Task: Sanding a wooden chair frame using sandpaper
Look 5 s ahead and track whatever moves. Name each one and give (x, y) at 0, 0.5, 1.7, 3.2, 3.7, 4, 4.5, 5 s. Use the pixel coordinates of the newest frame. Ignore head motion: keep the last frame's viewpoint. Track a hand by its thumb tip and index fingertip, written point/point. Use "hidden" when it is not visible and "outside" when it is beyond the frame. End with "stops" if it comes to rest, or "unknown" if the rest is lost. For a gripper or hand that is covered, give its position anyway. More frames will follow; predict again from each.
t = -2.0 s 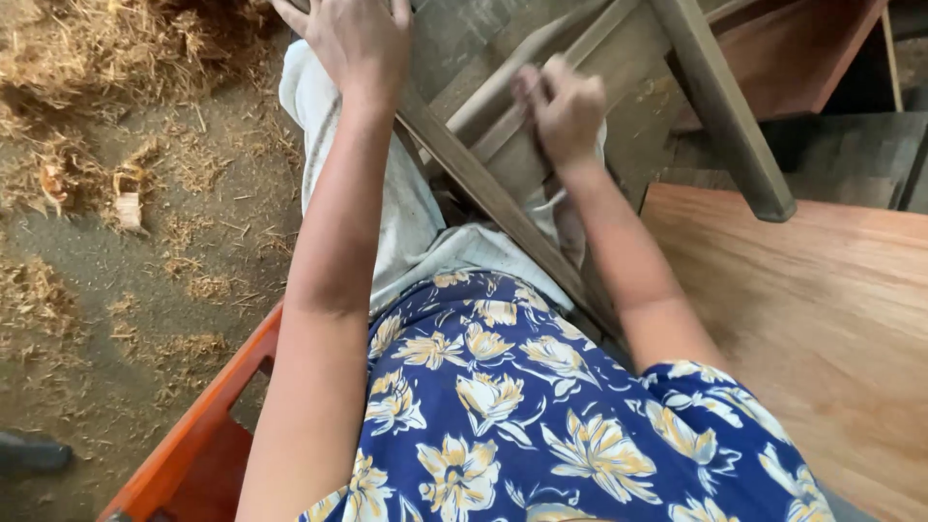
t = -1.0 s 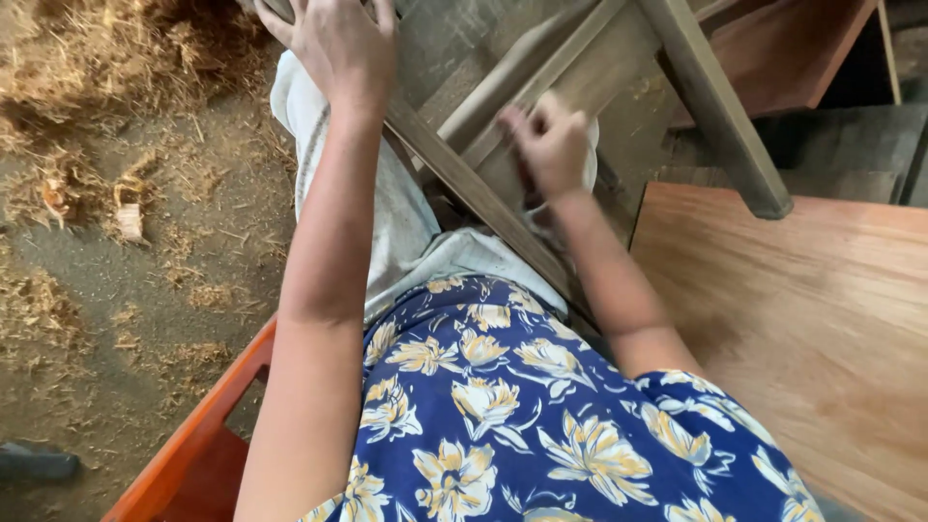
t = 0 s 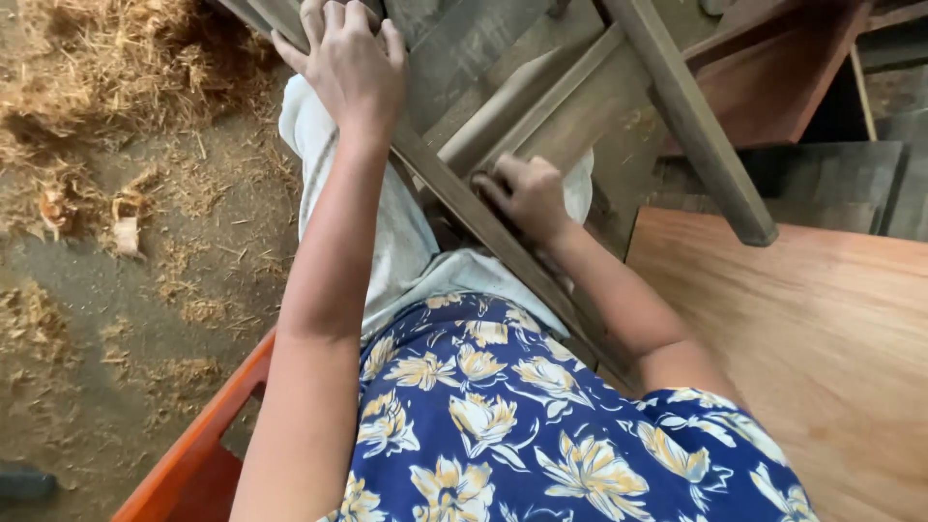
dark wooden chair back frame: (461, 49) (449, 64) (477, 29) (468, 46) (467, 52) (486, 20) (475, 20) (478, 16)
small folded reddish sandpaper: (481, 181) (577, 88) (602, 48) (505, 169) (535, 145) (497, 180) (510, 165) (538, 136)
right hand: (494, 157)/(514, 168) (565, 80)/(583, 102) (610, 34)/(615, 64) (509, 155)/(517, 182) (538, 130)/(541, 155) (502, 163)/(517, 179) (518, 141)/(528, 159) (540, 120)/(549, 142)

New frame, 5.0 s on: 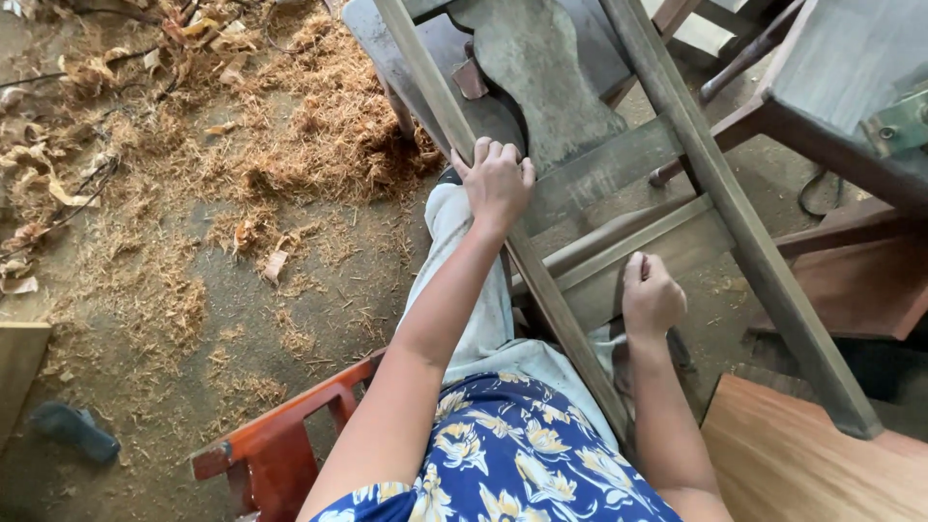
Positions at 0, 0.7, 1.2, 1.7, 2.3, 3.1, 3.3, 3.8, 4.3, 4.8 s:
small folded reddish sandpaper: (628, 270) (636, 259) (626, 262) (650, 247) (668, 224) (683, 230) (705, 206) (768, 265) (695, 229) (673, 240)
right hand: (632, 257)/(637, 277) (640, 250)/(646, 269) (631, 251)/(636, 274) (661, 238)/(657, 258) (679, 216)/(668, 236) (697, 217)/(689, 240) (714, 202)/(707, 221) (753, 256)/(766, 261) (701, 227)/(696, 218) (666, 241)/(655, 235)

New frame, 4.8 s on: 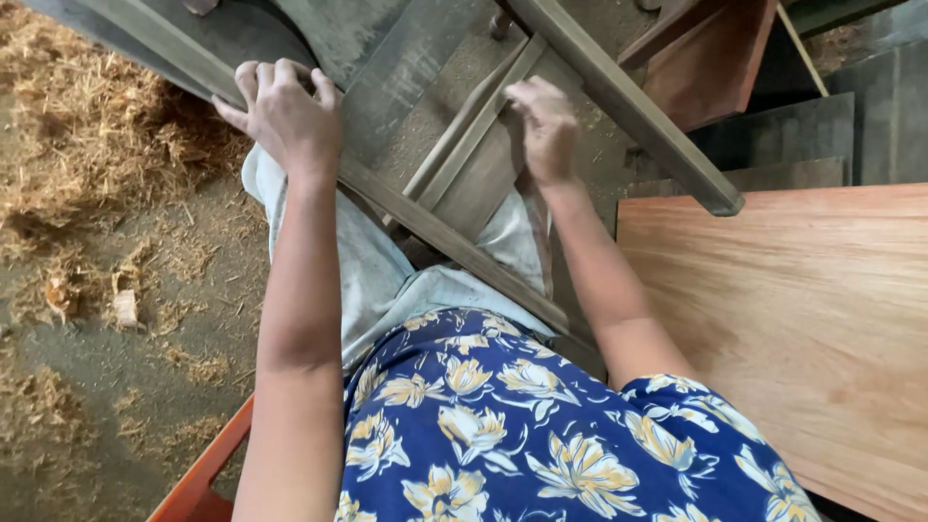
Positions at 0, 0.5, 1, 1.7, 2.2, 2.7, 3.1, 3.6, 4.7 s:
small folded reddish sandpaper: (516, 101) (438, 191) (474, 150) (483, 123) (457, 144) (450, 202) (474, 162) (492, 139) (463, 165)
right hand: (510, 106)/(497, 104) (444, 190)/(436, 188) (468, 155)/(460, 150) (491, 123)/(481, 120) (446, 156)/(466, 163) (448, 197)/(459, 214) (469, 158)/(474, 189) (492, 129)/(492, 154) (461, 161)/(479, 190)

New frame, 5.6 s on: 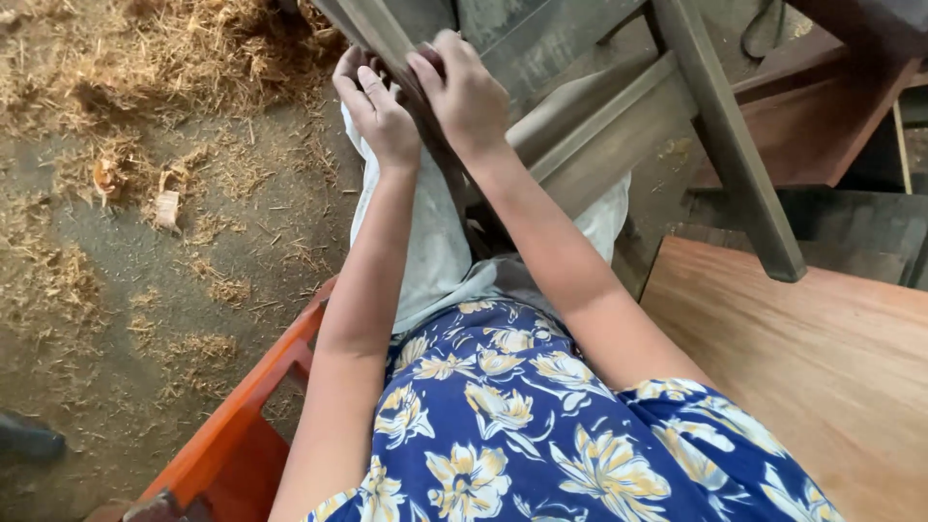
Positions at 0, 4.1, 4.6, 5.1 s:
dark wooden chair back frame: (544, 46) hidden hidden (436, 42)
small folded reddish sandpaper: (428, 58) (560, 239) (641, 353) (651, 347)
right hand: (418, 66)/(438, 70) (542, 236)/(576, 253) (623, 347)/(645, 362) (631, 338)/(648, 351)

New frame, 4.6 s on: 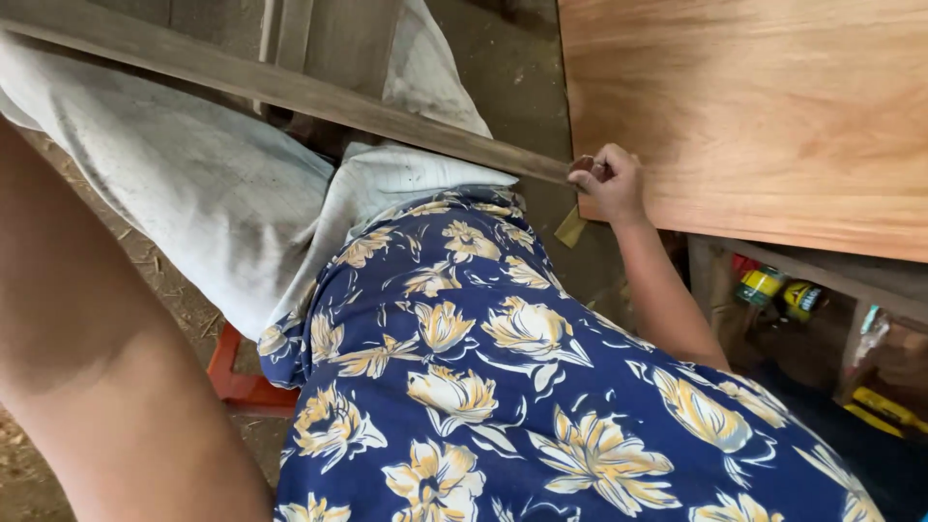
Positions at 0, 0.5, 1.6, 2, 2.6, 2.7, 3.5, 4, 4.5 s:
right hand: (562, 173)/(593, 172) (561, 163)/(587, 164) (485, 159)/(473, 107) (563, 149)/(552, 137) (507, 160)/(505, 109) (513, 155)/(511, 106) (237, 94)/(195, 0) (143, 72)/outside (147, 67)/outside

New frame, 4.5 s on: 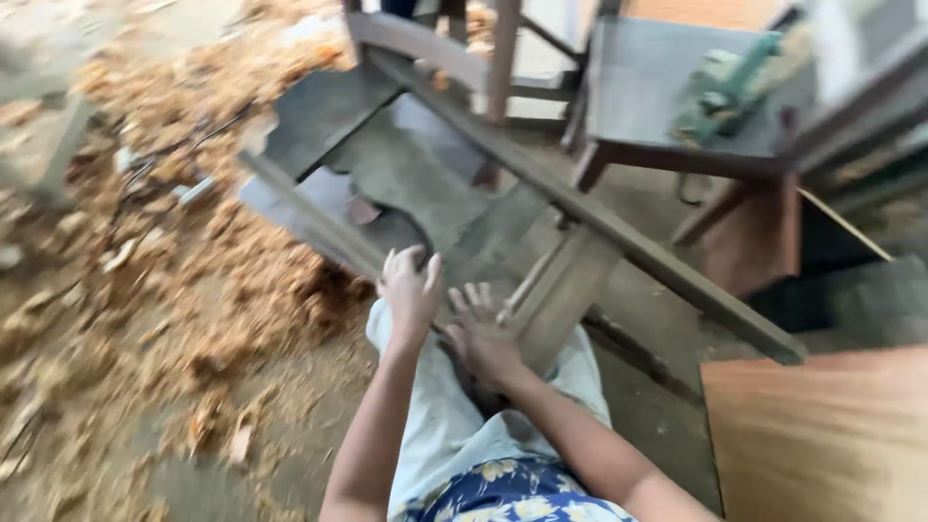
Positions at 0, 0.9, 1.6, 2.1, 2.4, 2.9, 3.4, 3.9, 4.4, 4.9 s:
left hand: (439, 258)/(422, 250) (452, 290)/(424, 255) (399, 226)/(353, 207) (414, 249)/(363, 222) (411, 245)/(357, 215) (395, 238)/(357, 210) (422, 270)/(387, 237) (453, 297)/(423, 261) (471, 326)/(438, 285) (464, 298)/(426, 265)
right hand: (445, 329)/(451, 290) (494, 330)/(494, 299) (783, 21)/(779, 11) (477, 374)/(479, 327) (472, 358)/(478, 324) (472, 352)/(479, 322) (471, 353)/(479, 328) (468, 351)/(479, 326) (468, 351)/(481, 318) (476, 338)/(479, 319)

